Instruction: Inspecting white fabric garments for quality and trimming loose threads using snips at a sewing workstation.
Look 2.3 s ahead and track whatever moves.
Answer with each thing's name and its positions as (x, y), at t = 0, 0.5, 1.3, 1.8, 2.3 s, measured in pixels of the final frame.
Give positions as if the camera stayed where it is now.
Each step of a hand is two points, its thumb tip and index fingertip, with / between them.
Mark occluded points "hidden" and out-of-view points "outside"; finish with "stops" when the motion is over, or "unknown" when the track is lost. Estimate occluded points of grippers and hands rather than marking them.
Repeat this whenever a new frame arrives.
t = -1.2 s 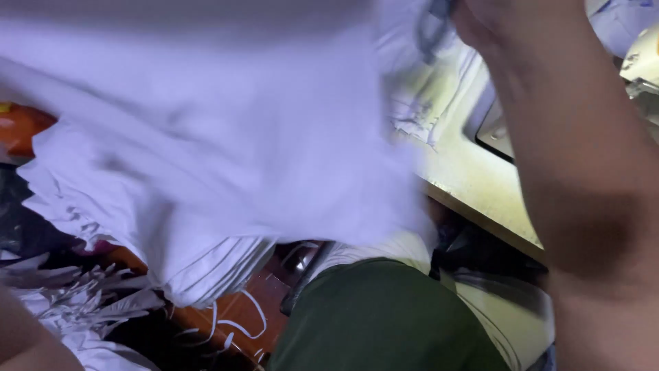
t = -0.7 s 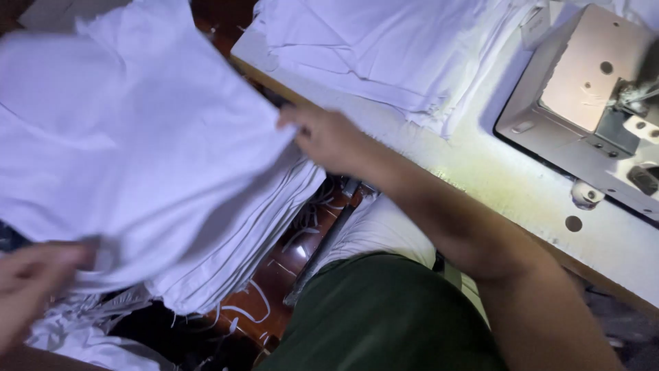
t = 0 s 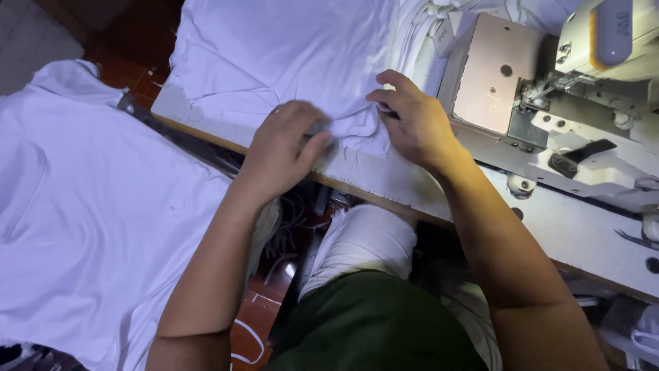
white T-shirt: (293, 57) (298, 33) (363, 99) (517, 97) (489, 105)
dark thread snips: (384, 107) (392, 103) (543, 232) (590, 239) (557, 227)
left hand: (331, 135)/(327, 121) (341, 79)/(336, 93) (229, 157)/(246, 142) (656, 206)/(591, 209) (576, 206)/(555, 207)
right hand: (382, 111)/(369, 100) (362, 120)/(375, 71) (523, 223)/(506, 214) (563, 230)/(554, 231) (533, 217)/(541, 206)

